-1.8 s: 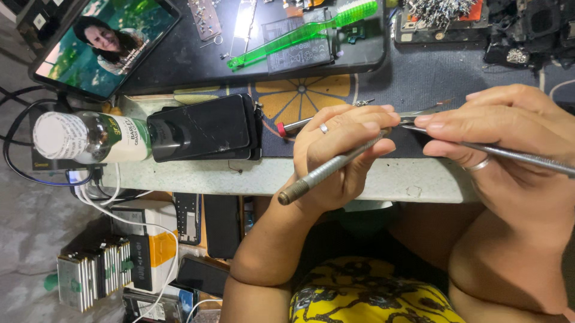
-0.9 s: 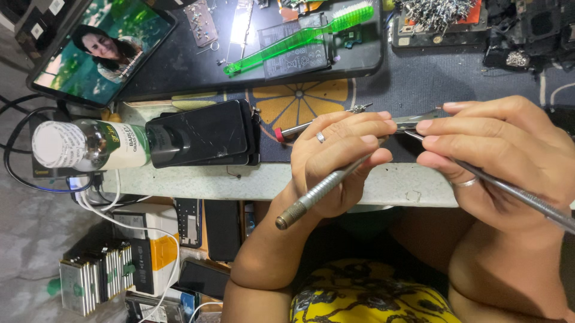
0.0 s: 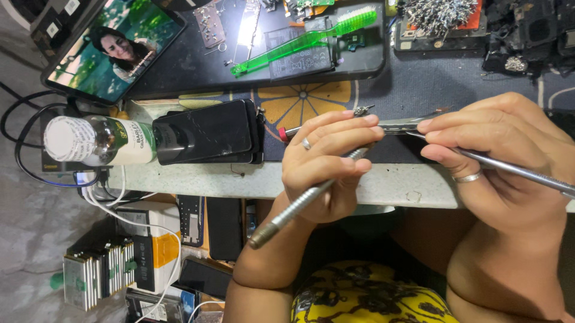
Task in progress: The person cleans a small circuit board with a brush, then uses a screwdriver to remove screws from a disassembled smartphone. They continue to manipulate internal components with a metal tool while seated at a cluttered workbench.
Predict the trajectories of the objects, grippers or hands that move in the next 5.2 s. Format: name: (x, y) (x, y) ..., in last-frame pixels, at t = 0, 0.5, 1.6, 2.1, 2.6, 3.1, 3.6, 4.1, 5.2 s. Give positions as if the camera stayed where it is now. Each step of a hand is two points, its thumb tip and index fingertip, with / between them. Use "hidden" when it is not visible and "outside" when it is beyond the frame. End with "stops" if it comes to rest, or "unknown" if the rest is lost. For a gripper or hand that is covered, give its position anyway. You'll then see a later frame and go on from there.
metal craft knife with brass end: (313, 193) (327, 196) (313, 187) (323, 196) (306, 197) (315, 200) (329, 193) (342, 170) (343, 145)
curved metal tweezers: (499, 165) (491, 165) (483, 164) (483, 164) (488, 169) (487, 167) (484, 167) (486, 163) (512, 158)
disassembled smartphone with flex cable: (407, 127) (405, 128) (401, 132) (402, 132) (403, 133) (404, 134) (404, 134) (405, 133) (416, 138)
left hand: (366, 161)/(361, 166) (371, 153)/(367, 162) (371, 164)/(358, 161) (377, 162)/(357, 162) (361, 162)/(346, 171) (367, 163)/(358, 172) (379, 161)/(371, 165) (393, 160)/(378, 135) (389, 145)/(374, 118)
right hand: (414, 145)/(435, 130) (416, 148)/(435, 136) (419, 151)/(436, 146) (419, 151)/(436, 146) (416, 148)/(433, 139) (420, 152)/(436, 145) (419, 154)/(437, 147) (427, 154)/(442, 147) (444, 152)/(459, 144)

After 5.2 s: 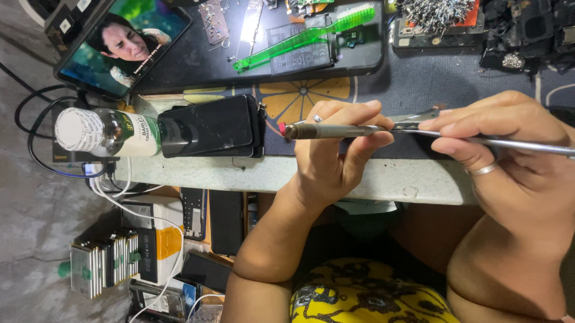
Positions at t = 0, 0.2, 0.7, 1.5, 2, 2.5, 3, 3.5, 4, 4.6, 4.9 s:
metal craft knife with brass end: (341, 132) (340, 130) (356, 143) (333, 126) (328, 121) (329, 134) (321, 149) (320, 150) (330, 155) (312, 155) (302, 115)
curved metal tweezers: (503, 144) (502, 150) (479, 175) (505, 153) (505, 154) (494, 190) (483, 197) (479, 194) (464, 182) (477, 151) (481, 148)
disassembled smartphone with flex cable: (411, 125) (409, 125) (405, 127) (410, 130) (416, 132) (426, 126) (431, 118) (428, 118) (407, 127) (395, 126) (395, 129)
left hand: (385, 132)/(371, 105) (384, 133)/(370, 106) (393, 144)/(377, 115) (380, 132)/(368, 112) (373, 132)/(362, 112) (382, 133)/(366, 119) (383, 137)/(362, 123) (382, 136)/(361, 123) (382, 146)/(360, 129) (368, 134)/(351, 124) (355, 125)/(339, 108)
right hand: (438, 139)/(453, 131) (431, 141)/(445, 131) (410, 153)/(437, 144) (442, 144)/(456, 137) (438, 142)/(459, 140) (430, 166)/(452, 147) (424, 173)/(442, 151) (415, 170)/(435, 144) (396, 154)/(417, 143) (413, 138)/(432, 135) (416, 137)/(434, 130)

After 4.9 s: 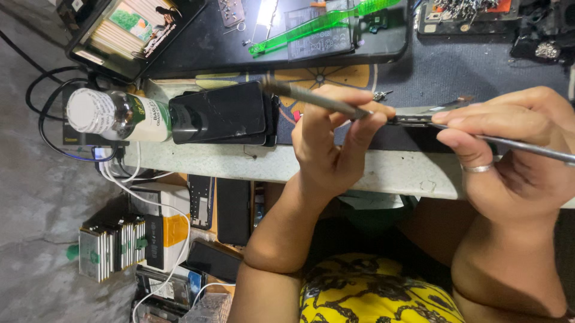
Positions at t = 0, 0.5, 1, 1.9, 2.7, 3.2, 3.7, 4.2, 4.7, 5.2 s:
metal craft knife with brass end: (322, 101) (336, 113) (331, 113) (410, 131) (338, 158) (355, 183) (359, 170) (380, 98) (360, 96) (356, 85)
curved metal tweezers: (512, 143) (503, 155) (505, 140) (515, 142) (541, 131) (540, 130) (535, 129) (527, 131) (534, 128) (542, 132)
disassembled smartphone with flex cable: (420, 119) (411, 117) (412, 116) (447, 127) (437, 113) (438, 112) (434, 110) stops
left hand: (377, 114)/(362, 95) (385, 116)/(370, 101) (383, 115)/(367, 103) (429, 130)/(420, 113) (400, 134)/(377, 125) (419, 141)/(390, 136) (418, 132)/(402, 125) (421, 112)/(417, 99) (413, 112)/(404, 101) (411, 111)/(400, 99)
right hand: (441, 129)/(461, 123) (429, 129)/(451, 122) (446, 119)/(465, 120) (451, 126)/(471, 120) (453, 113)/(479, 117) (452, 112)/(481, 116) (453, 112)/(477, 117) (460, 112)/(480, 114) (458, 111)/(479, 113) (459, 119)/(482, 114)

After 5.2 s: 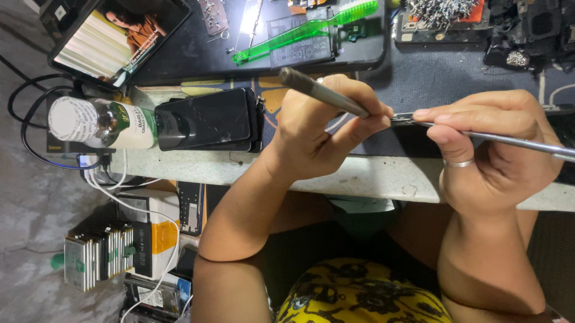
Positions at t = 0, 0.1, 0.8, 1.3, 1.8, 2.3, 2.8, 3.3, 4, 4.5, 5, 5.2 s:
metal craft knife with brass end: (331, 97) (333, 103) (343, 125) (334, 131) (318, 150) (341, 186) (319, 143) (292, 137) (313, 171) (309, 137) (371, 154) (343, 147)
curved metal tweezers: (503, 139) (501, 139) (485, 149) (486, 132) (486, 127) (489, 129) (487, 124) (493, 127) (498, 130) (502, 128) (507, 137) (506, 143)
disassembled smartphone with flex cable: (404, 118) (403, 117) (394, 122) (392, 112) (391, 110) (391, 111) (398, 110) (398, 111) (401, 109) (404, 108) (410, 110) (412, 110)
left hand: (383, 120)/(372, 109) (384, 121)/(373, 113) (386, 130)/(379, 123) (384, 126)/(373, 114) (376, 130)/(362, 122) (378, 145)/(365, 131) (375, 133)/(348, 128) (357, 128)/(340, 129) (378, 146)/(344, 137) (376, 131)/(348, 123) (403, 127)/(419, 90) (405, 134)/(403, 109)
right hand: (429, 128)/(450, 122) (428, 130)/(450, 122) (406, 132)/(429, 119) (415, 117)/(436, 112) (418, 116)/(438, 108) (419, 115)/(441, 111) (429, 116)/(448, 119) (432, 115)/(451, 115) (432, 114)/(452, 112) (435, 115)/(455, 111) (431, 123)/(455, 112) (433, 127)/(454, 116)

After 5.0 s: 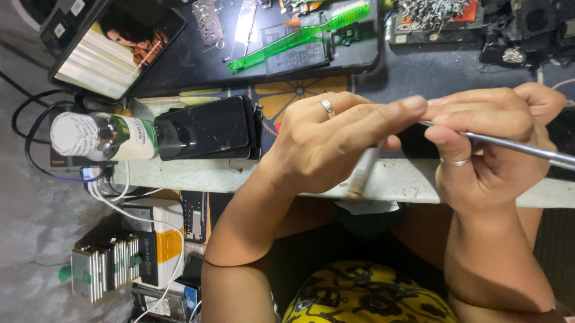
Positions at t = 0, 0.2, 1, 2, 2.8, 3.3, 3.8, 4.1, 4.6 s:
metal craft knife with brass end: (367, 163) (338, 157) (351, 164) (366, 71) (380, 89) (270, 160) (301, 179) (304, 184) (304, 175)
curved metal tweezers: (503, 143) (502, 149) (503, 146) (495, 144) (480, 168) (477, 120) (475, 118) (477, 118) (478, 121)
disassembled smartphone with flex cable: (404, 117) (407, 118) (410, 117) (405, 122) (393, 125) (386, 126) stops
left hand: (398, 134)/(410, 100) (400, 142)/(397, 118) (410, 141)/(398, 120) (394, 119)/(393, 81) (396, 127)/(396, 87) (329, 146)/(311, 128) (347, 159)/(325, 153) (351, 156)/(327, 152) (351, 155)/(327, 149)
right hand: (427, 130)/(450, 119) (428, 134)/(449, 123) (426, 131)/(447, 119) (432, 133)/(447, 122) (412, 140)/(433, 129) (419, 114)/(433, 120) (413, 113)/(430, 121) (416, 109)/(429, 122) (416, 114)/(427, 124)

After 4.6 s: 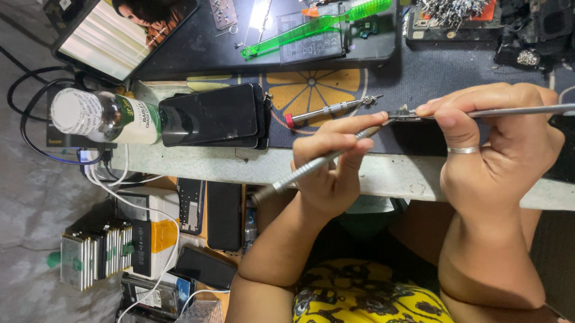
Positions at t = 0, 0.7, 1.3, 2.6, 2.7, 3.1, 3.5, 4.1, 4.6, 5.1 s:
metal craft knife with brass end: (319, 162) (330, 179) (334, 189) (326, 182) (333, 186) (359, 178) (506, 107) (525, 126) (469, 71) (459, 74)
curved metal tweezers: (503, 112) (503, 123) (506, 126) (504, 124) (505, 125) (509, 129) (523, 121) (515, 128) (515, 129) (512, 123)
left hand: (369, 144)/(345, 136) (382, 151)/(361, 143) (385, 154)/(368, 145) (379, 159)/(358, 147) (386, 159)/(364, 149) (405, 149)/(397, 140) (434, 120)/(449, 100) (439, 133)/(463, 99) (428, 122)/(451, 57) (427, 118)/(435, 73)
right hand: (440, 103)/(447, 115) (434, 108)/(445, 124) (432, 111)/(443, 124) (433, 109)/(444, 124) (432, 109)/(445, 122) (432, 113)/(446, 123) (435, 120)/(459, 117) (446, 118)/(462, 115) (443, 120)/(457, 126) (441, 116)/(453, 124)

